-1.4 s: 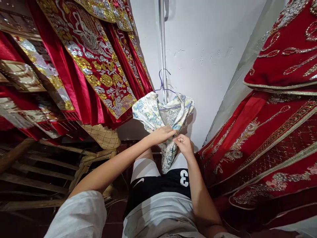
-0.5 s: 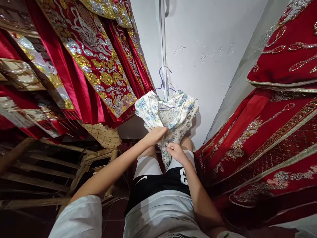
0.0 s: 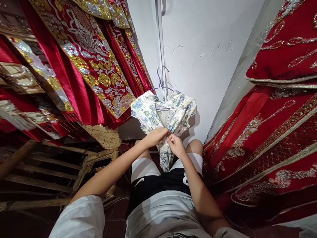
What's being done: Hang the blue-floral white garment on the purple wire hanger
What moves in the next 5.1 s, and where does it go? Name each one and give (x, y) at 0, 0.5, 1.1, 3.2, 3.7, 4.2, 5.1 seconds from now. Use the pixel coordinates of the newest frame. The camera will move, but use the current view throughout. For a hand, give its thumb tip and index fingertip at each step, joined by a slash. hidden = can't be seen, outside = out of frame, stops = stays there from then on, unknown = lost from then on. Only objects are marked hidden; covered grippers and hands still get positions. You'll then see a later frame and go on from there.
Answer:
blue-floral white garment: (165, 123) (168, 123) (165, 123) (173, 125) (161, 142) (160, 148) (164, 136)
left hand: (166, 135)/(168, 137) (160, 114)/(162, 114) (157, 105)/(158, 104) (157, 104)/(149, 96) (148, 121)/(146, 121) (170, 133)/(169, 131) (146, 130)/(139, 131)
right hand: (167, 140)/(170, 143) (166, 147)/(173, 150) (167, 129)/(165, 124) (199, 104)/(202, 111) (173, 125)/(177, 128) (154, 120)/(159, 124) (177, 108)/(172, 107)

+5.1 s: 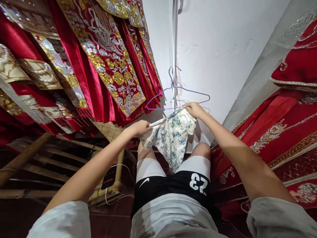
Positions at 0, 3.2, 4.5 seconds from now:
blue-floral white garment: (171, 136) (169, 124) (170, 126)
purple wire hanger: (175, 91) (181, 83) (176, 89)
right hand: (186, 109)/(181, 107) (195, 109)/(201, 97) (176, 132)/(177, 137)

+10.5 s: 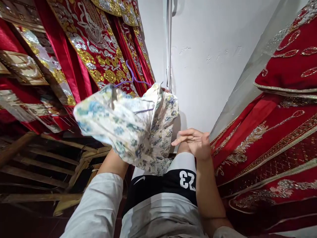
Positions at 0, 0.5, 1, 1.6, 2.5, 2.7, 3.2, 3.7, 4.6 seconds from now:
blue-floral white garment: hidden (157, 123) (165, 129) (163, 128) (166, 121) (167, 125) (161, 118) (172, 132) (169, 135)
right hand: (207, 132)/(176, 136) (188, 134)/(178, 136) (171, 137)/(175, 139) (168, 137)/(171, 143) (167, 94)/(167, 98) (165, 98)/(166, 104) (165, 121)/(165, 125) (172, 135)/(173, 140) (174, 107)/(173, 103)

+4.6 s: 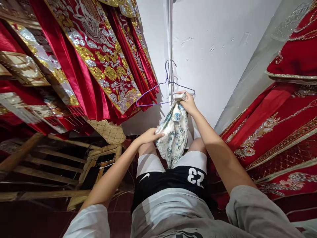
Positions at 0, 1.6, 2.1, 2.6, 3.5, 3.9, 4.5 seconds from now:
blue-floral white garment: (173, 131) (173, 120) (175, 120) (170, 120) (139, 136) (167, 113) (168, 119)
purple wire hanger: (167, 87) (167, 87) (167, 87) (167, 87) (145, 94) (178, 70) (174, 82)
left hand: (166, 134)/(160, 137) (150, 97)/(152, 94) (144, 96)/(145, 97) (142, 96)/(143, 96) (158, 83)/(165, 89) unknown
right hand: (177, 103)/(176, 98) (193, 98)/(198, 93) unknown

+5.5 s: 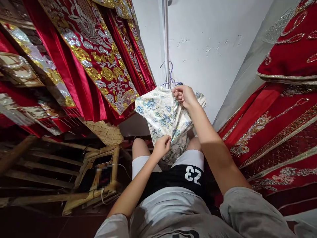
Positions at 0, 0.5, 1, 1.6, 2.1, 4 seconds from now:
blue-floral white garment: (168, 119) (170, 120) (170, 120) (167, 149) (170, 127) (174, 122)
left hand: (171, 140)/(173, 141) (168, 87)/(168, 91) (143, 127)/(143, 127) (164, 122)/(167, 125) (164, 135)/(160, 140) (141, 95)/(141, 98)
right hand: (173, 88)/(174, 91) (172, 97)/(173, 103) (173, 125)/(174, 130) (164, 133)/(164, 127) (173, 99)/(173, 96) (208, 86)/(204, 96)

